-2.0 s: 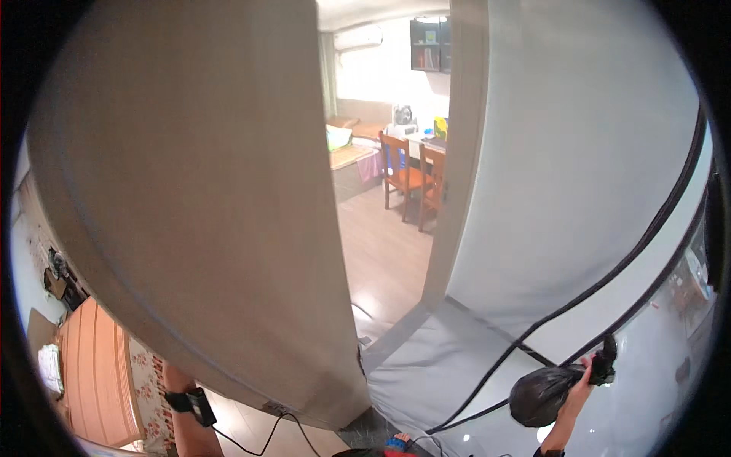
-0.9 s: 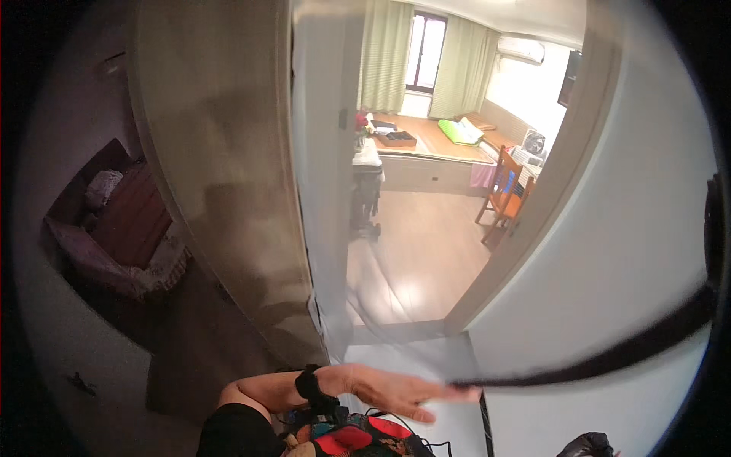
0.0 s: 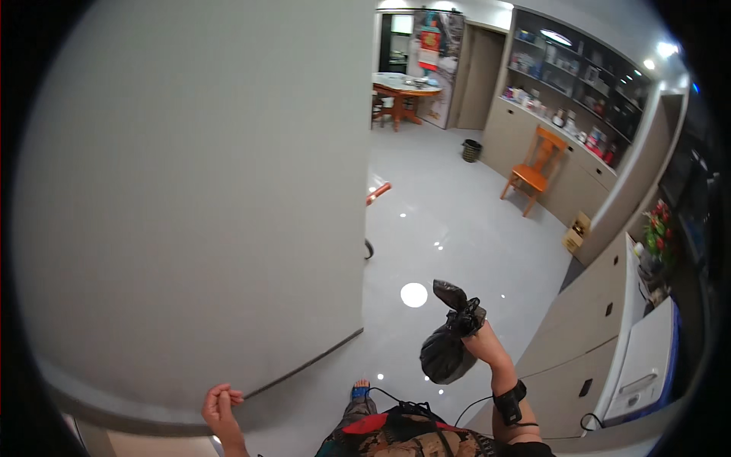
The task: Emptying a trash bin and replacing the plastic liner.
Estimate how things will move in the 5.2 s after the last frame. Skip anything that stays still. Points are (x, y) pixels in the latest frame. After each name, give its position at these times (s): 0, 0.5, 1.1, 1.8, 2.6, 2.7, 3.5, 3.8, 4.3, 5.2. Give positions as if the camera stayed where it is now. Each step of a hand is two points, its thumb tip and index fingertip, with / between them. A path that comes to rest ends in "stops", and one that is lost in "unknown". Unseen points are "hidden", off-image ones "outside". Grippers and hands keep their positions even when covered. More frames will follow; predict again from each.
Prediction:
small filled black trash bag: (448, 351) (487, 276) (527, 219) (462, 155) (495, 131) (495, 130) (479, 116) (489, 123) (484, 130) (460, 161)
left hand: (222, 391)/(229, 387) (375, 267)/(381, 268) (441, 183)/(442, 186) (438, 131)/(439, 132) (439, 104)/(440, 106) (439, 104)/(439, 105) (444, 92)/(445, 93) (449, 95)/(450, 96) (454, 99)/(455, 100) (447, 140)/(447, 146)
right hand: (460, 325)/(455, 319) (507, 270)/(507, 268) (528, 208)/(528, 207) (477, 145)/(476, 144) (493, 124)/(493, 127) (493, 123)/(493, 126) (488, 115)/(488, 117) (490, 121)/(490, 122) (486, 127)/(486, 130) (475, 162)/(475, 168)

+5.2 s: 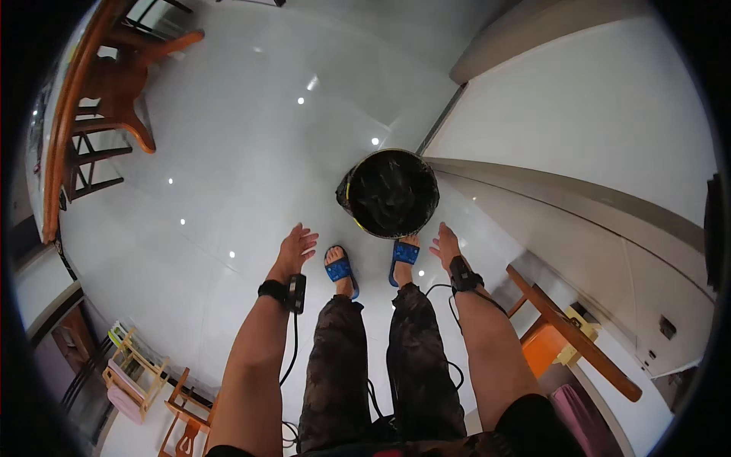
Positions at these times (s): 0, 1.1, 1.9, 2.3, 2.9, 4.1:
black bin liner with paper waste: (387, 197) (438, 197) (403, 245) (326, 334) (163, 413) (122, 426)
left hand: (305, 222)/(316, 228) (424, 230)/(421, 222) (361, 358)/(360, 338) unknown
right hand: (444, 222)/(443, 224) (464, 210)/(457, 213) (429, 291)/(434, 243) (352, 368)/(349, 344) outside/(244, 414) unknown

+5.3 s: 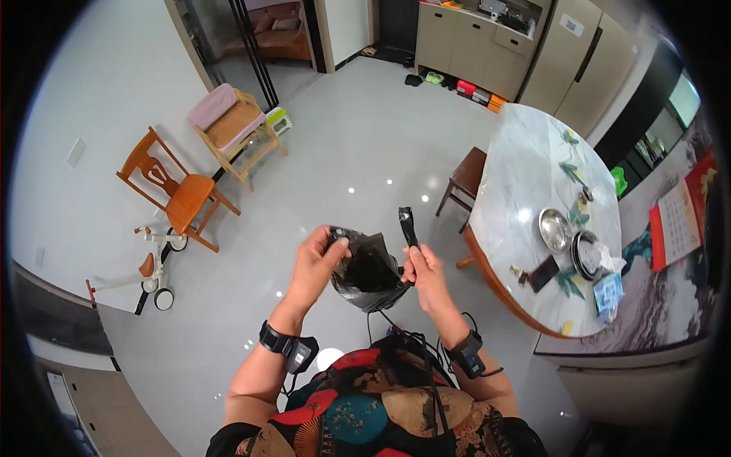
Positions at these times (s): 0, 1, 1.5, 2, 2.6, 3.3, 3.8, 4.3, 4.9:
black bin liner with paper waste: (370, 272) (380, 159) (383, 93) (402, 78) (413, 59) (432, 49) (447, 57) (436, 40) (426, 35)
left hand: (345, 243)/(345, 245) (375, 111)/(378, 128) (382, 53)/(385, 59) (379, 48)/(381, 52) (409, 34)/(407, 37) (425, 24)/(424, 26) (429, 26)/(430, 26) (432, 18)/(435, 22) (426, 15)/(430, 17)
right hand: (412, 248)/(402, 253) (385, 113)/(378, 108) (392, 55)/(392, 51) (424, 55)/(427, 57) (427, 33)/(425, 38) (428, 29)/(428, 31) (439, 32)/(439, 35) (434, 23)/(434, 23) (428, 17)/(428, 14)

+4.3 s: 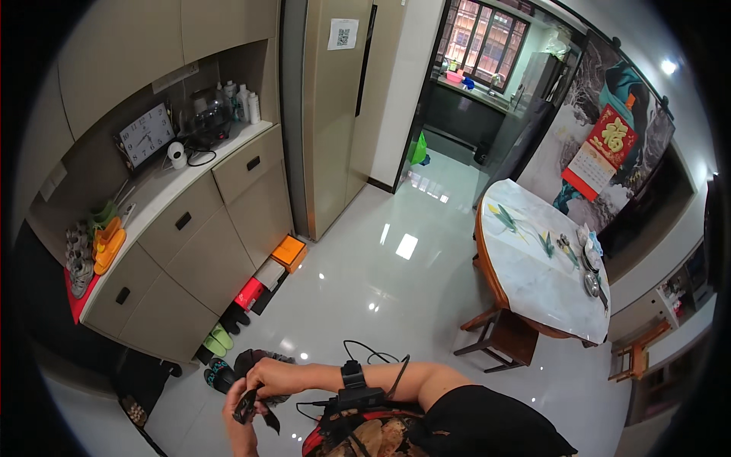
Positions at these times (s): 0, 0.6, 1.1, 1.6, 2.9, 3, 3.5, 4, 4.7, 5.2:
black bin liner with paper waste: (260, 375) (248, 399) (227, 418) (171, 417) (141, 400) (123, 395) (120, 380) (120, 380) hidden hidden
left hand: (240, 396)/(241, 382) (210, 403)/(212, 391) (183, 430)/(182, 419) (140, 431)/(141, 427) (116, 396)/(115, 393) (106, 386)/(106, 387) (122, 369)/(124, 367) (175, 322)/(180, 321) (280, 209)/(283, 209) (354, 155)/(356, 158)
right hand: (261, 396)/(255, 393) (222, 404)/(207, 398) (177, 426)/(177, 420) (143, 410)/(135, 410) (160, 320)/(165, 323) (174, 337)/(179, 340) (229, 364)/(233, 364) (331, 375)/(333, 372) (490, 309)/(485, 309) (596, 352)/(594, 351)

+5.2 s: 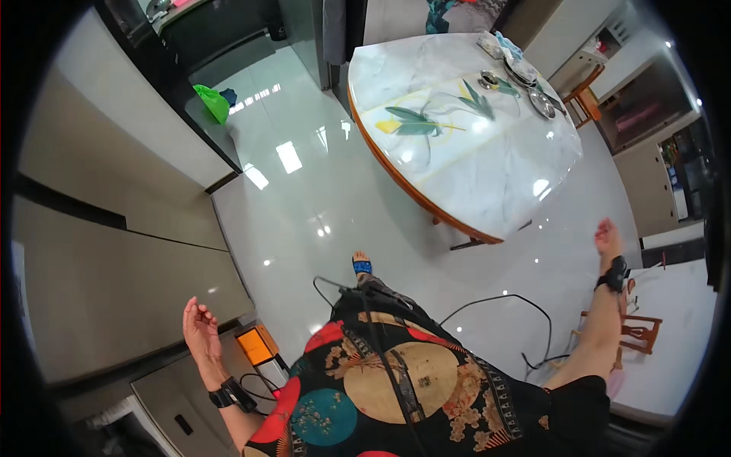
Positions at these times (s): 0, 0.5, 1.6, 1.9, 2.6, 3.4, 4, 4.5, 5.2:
black plastic trash bin: (278, 31) (278, 31) (278, 31) (278, 31) (278, 31) (278, 31) (278, 27) (257, 9) outside
black bin liner with corn husks: hidden hidden (280, 30) (280, 30) (280, 30) (280, 30) (278, 29) (258, 10) outside
left hand: (191, 305)/(193, 297) (176, 227)/(178, 223) (204, 35)/(206, 36) (206, 44)/(205, 46) (225, 18)/(225, 19) (252, 38)/(250, 40) (273, 43)/(273, 47) (242, 27)/(242, 27) outside
right hand: (598, 220)/(595, 218) (385, 122)/(380, 128) outside/(315, 2) outside/(302, 2) outside (269, 6)/(269, 12) (258, 7)/(257, 13) outside (292, 5)/(288, 10)

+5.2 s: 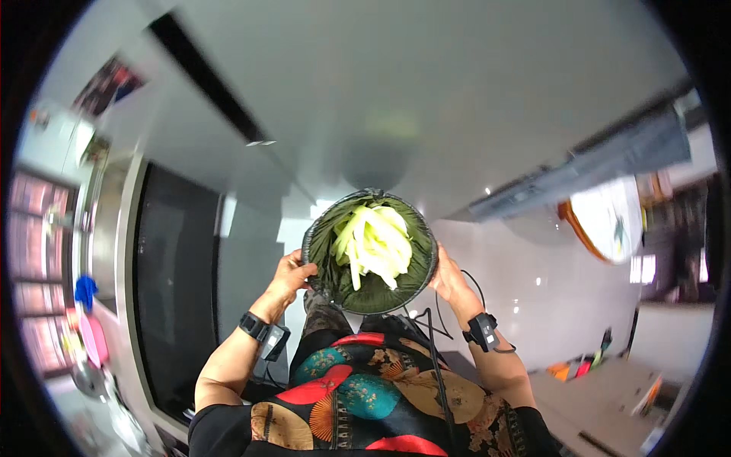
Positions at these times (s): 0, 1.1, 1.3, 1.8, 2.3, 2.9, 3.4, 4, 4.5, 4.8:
black plastic trash bin: (370, 252) (380, 256) (388, 265) (460, 249) (510, 193) (542, 174) (555, 164) (558, 130) (562, 121) (571, 122)
black bin liner with corn husks: (370, 248) (382, 254) (392, 266) (477, 246) (528, 180) (564, 163) (566, 140) (569, 115) (576, 109) (580, 106)
left hand: (315, 268)/(317, 259) (331, 245)/(339, 241) (335, 253)/(342, 249) (414, 238)/(418, 234) (480, 183)/(479, 180) (525, 163)/(523, 162) (537, 144)/(536, 144) (547, 114)/(547, 114) (556, 104)/(555, 105) (562, 105)/(561, 106)
right hand: (438, 243)/(419, 247) (424, 302)/(417, 295) (429, 311)/(423, 308) (492, 290)/(487, 290) (538, 233)/(533, 232) (571, 192)/(571, 189) (560, 166)/(556, 162) (569, 121)/(568, 126) (577, 112)/(575, 112) (578, 108)/(577, 108)

